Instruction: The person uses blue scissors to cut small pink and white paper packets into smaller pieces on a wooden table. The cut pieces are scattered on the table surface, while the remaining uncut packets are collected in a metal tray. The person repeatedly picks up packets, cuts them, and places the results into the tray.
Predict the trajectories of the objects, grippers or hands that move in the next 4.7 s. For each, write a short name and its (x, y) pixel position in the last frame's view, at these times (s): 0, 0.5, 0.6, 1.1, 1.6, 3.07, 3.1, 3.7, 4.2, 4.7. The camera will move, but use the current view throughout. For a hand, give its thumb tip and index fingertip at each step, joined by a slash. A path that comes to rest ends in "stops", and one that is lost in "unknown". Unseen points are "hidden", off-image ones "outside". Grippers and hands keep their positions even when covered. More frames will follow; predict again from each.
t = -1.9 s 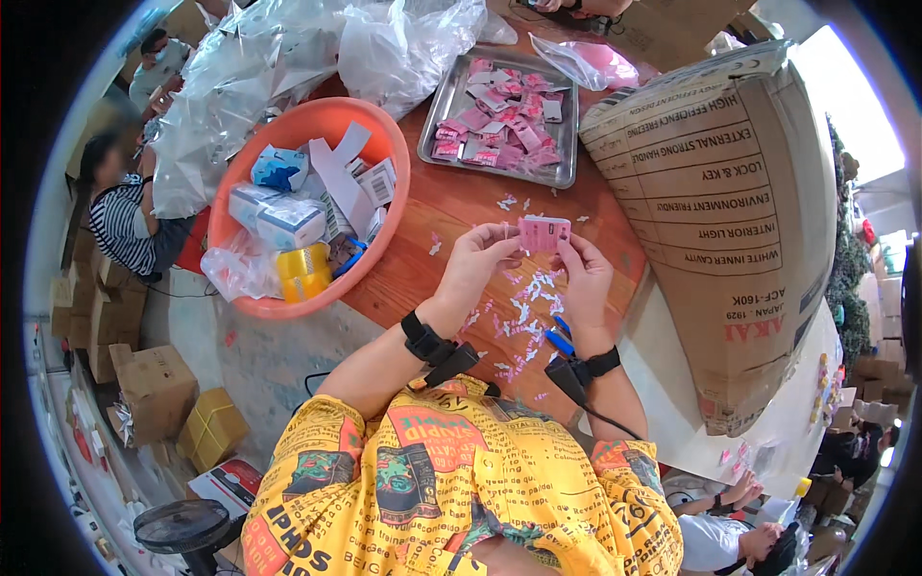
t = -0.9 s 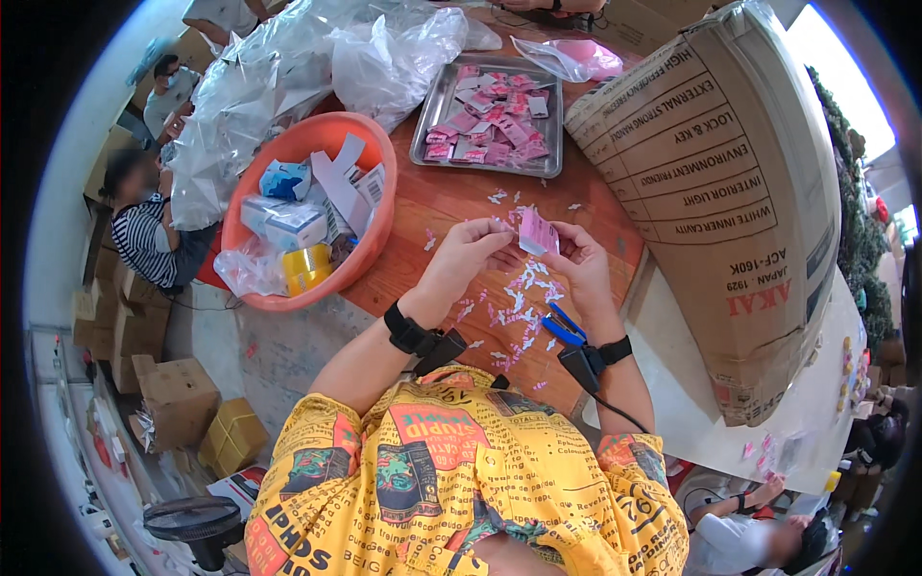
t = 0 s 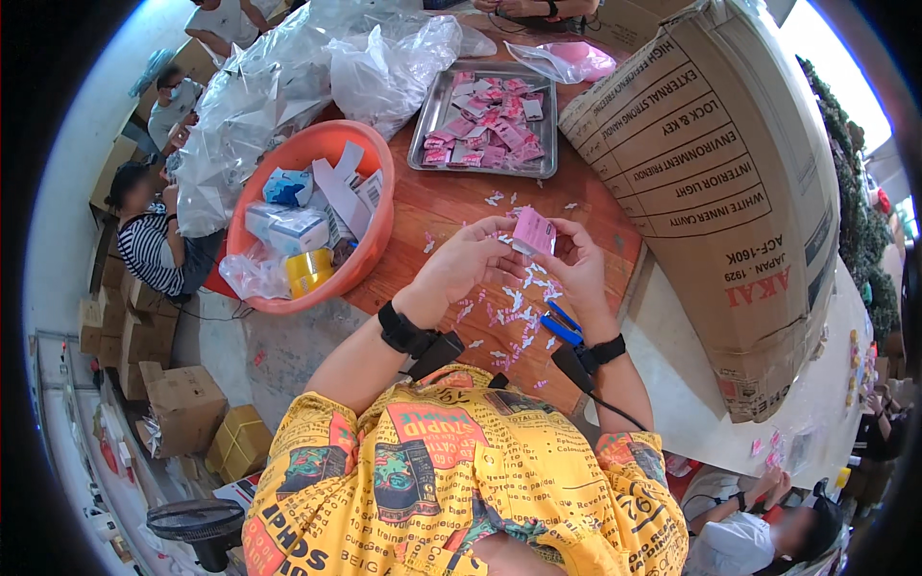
pink and white paper packet: (533, 233) (529, 238) (525, 235) (512, 232) (508, 242) (481, 258) (480, 258) (490, 263) (497, 254) (501, 263)
left hand: (508, 243)/(520, 225) (507, 257)/(512, 242) (501, 251)/(502, 239) (501, 249)/(503, 243) (503, 256)/(506, 251) (493, 273)/(490, 224) (493, 274)/(489, 224) (497, 281)/(501, 227) (499, 267)/(496, 244) (504, 258)/(506, 258)
right hand: (536, 255)/(550, 222) (537, 252)/(522, 233) (535, 250)/(520, 233) (522, 250)/(526, 233) (524, 242)/(525, 229) (499, 246)/(492, 245) (498, 247)/(491, 246) (504, 253)/(501, 257) (518, 254)/(513, 251) (520, 261)/(517, 262)

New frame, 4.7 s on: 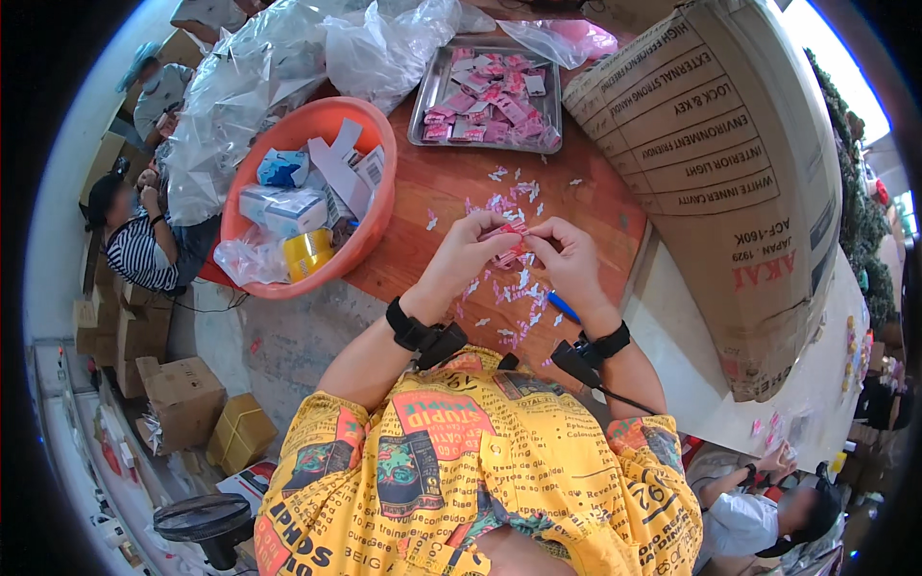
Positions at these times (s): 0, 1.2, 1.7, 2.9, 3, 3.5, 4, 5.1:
blue stapler-like hand tool: (565, 308) (552, 305) (549, 313) (553, 312) (554, 311) (552, 293) (568, 297) (568, 297)
pink and white paper packet: (511, 239) (505, 252) (523, 265) (529, 268) (529, 270) (507, 273) (591, 297) hidden
left hand: (515, 234)/(516, 234) (511, 259)/(512, 258) (523, 275)/(522, 271) (539, 292)/(530, 287) (538, 295)/(530, 289) (502, 261)/(508, 266) (555, 292)/(557, 295) (467, 243)/(474, 246)
right hand: (530, 238)/(527, 238) (545, 303)/(545, 285) (551, 294)/(535, 296) (541, 305)/(536, 295) (540, 308)/(534, 300) (545, 305)/(554, 281) (596, 310)/(589, 317) (532, 136)/(530, 137)

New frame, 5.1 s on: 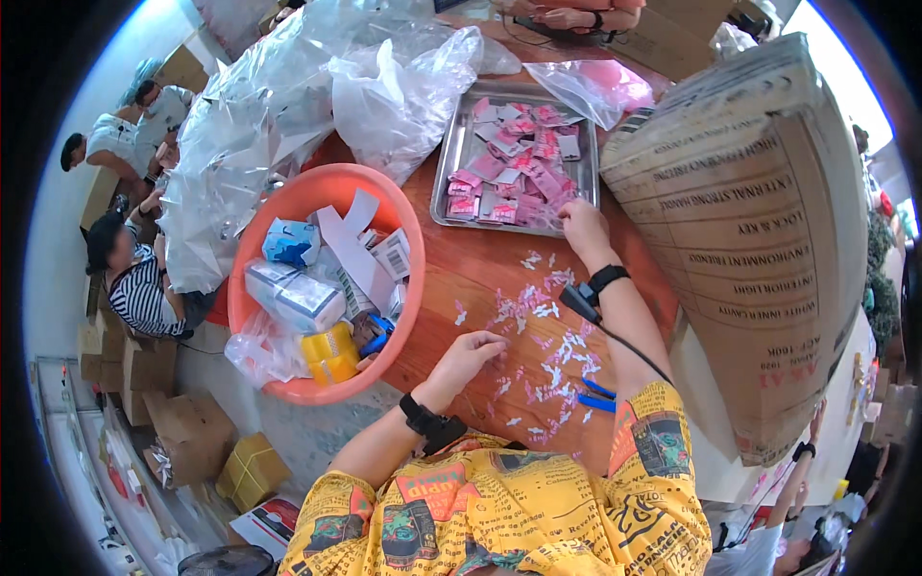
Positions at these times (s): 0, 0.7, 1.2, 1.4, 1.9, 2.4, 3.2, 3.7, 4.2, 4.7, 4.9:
pink and white paper packet: hidden hidden hidden hidden hidden (508, 198) (548, 316) (551, 336) (547, 345) (538, 366) (552, 363)
left hand: (500, 345)/(506, 345) (515, 313)/(522, 315) (508, 287)/(516, 282) (506, 284)/(513, 279) (491, 280)/(490, 285) (493, 290)/(494, 295) (502, 311)/(505, 313) (519, 335)/(515, 335) (509, 348)/(512, 342) (525, 355)/(538, 338) (535, 361)/(551, 343)
right hand: (568, 214)/(565, 213) (565, 207)/(566, 207) (575, 209)/(579, 205) (573, 208)/(574, 211) (507, 233)/(507, 230) (522, 197)/(521, 198) (596, 304)/(594, 300) (602, 331)/(601, 326) (596, 373)/(596, 369) (569, 403)/(567, 403) (575, 385)/(576, 379)

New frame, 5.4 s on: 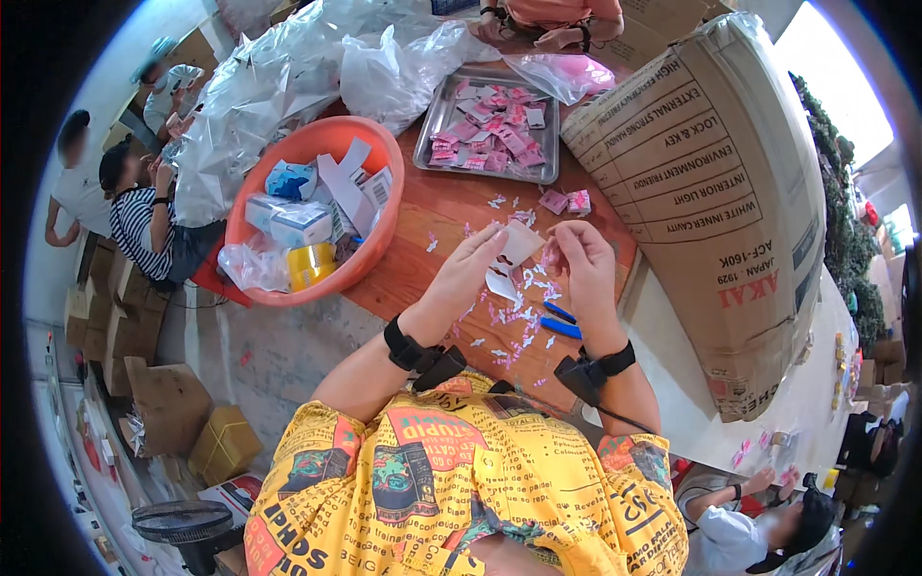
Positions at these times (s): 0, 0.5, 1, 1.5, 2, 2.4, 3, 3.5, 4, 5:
blue stapler-like hand tool: (560, 321) (560, 321) (560, 321) (560, 321) (560, 321) (560, 321) (553, 314) (543, 343) (548, 343) (553, 337)
pink and white paper packet: (511, 256) (522, 270) (530, 262) (534, 269) (520, 280) (518, 284) (504, 286) (524, 292) (529, 292) (533, 287)
left hand: (500, 232)/(519, 235) (522, 243)/(533, 252) (523, 240)/(532, 243) (532, 271)/(532, 271) (521, 291)/(524, 288) (519, 294)/(519, 296) (508, 299)/(507, 300) (526, 312)/(523, 305) (529, 310)/(522, 303) (536, 306)/(529, 293)
right hand: (561, 231)/(552, 238) (542, 255)/(540, 246) (552, 256)/(558, 253) (550, 267)/(549, 264) (542, 281)/(540, 286) (542, 290)/(535, 291) (546, 328)/(556, 300) (547, 328)/(534, 316) (551, 327)/(537, 317) (554, 321)/(544, 315)

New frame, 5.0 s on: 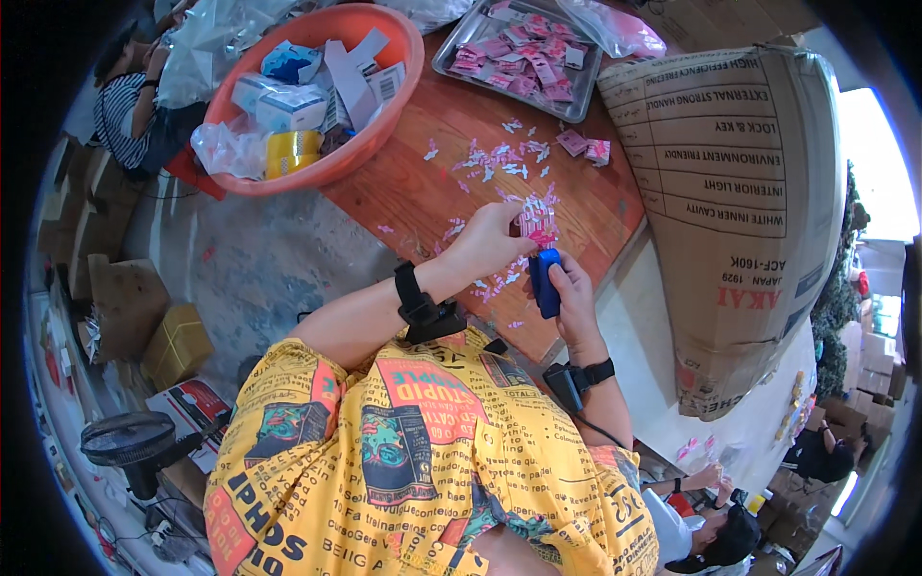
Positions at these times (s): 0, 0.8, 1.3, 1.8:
blue stapler-like hand tool: (546, 281) (541, 280) (538, 281) (542, 258)
pink and white paper packet: (537, 222) (534, 220) (528, 225) (511, 225)
left hand: (536, 243)/(531, 228) (532, 244)/(527, 225) (537, 262)/(536, 247) (510, 212)/(514, 223)
right hand: (552, 264)/(540, 255) (546, 267)/(538, 254) (537, 269)/(534, 252) (526, 263)/(541, 245)

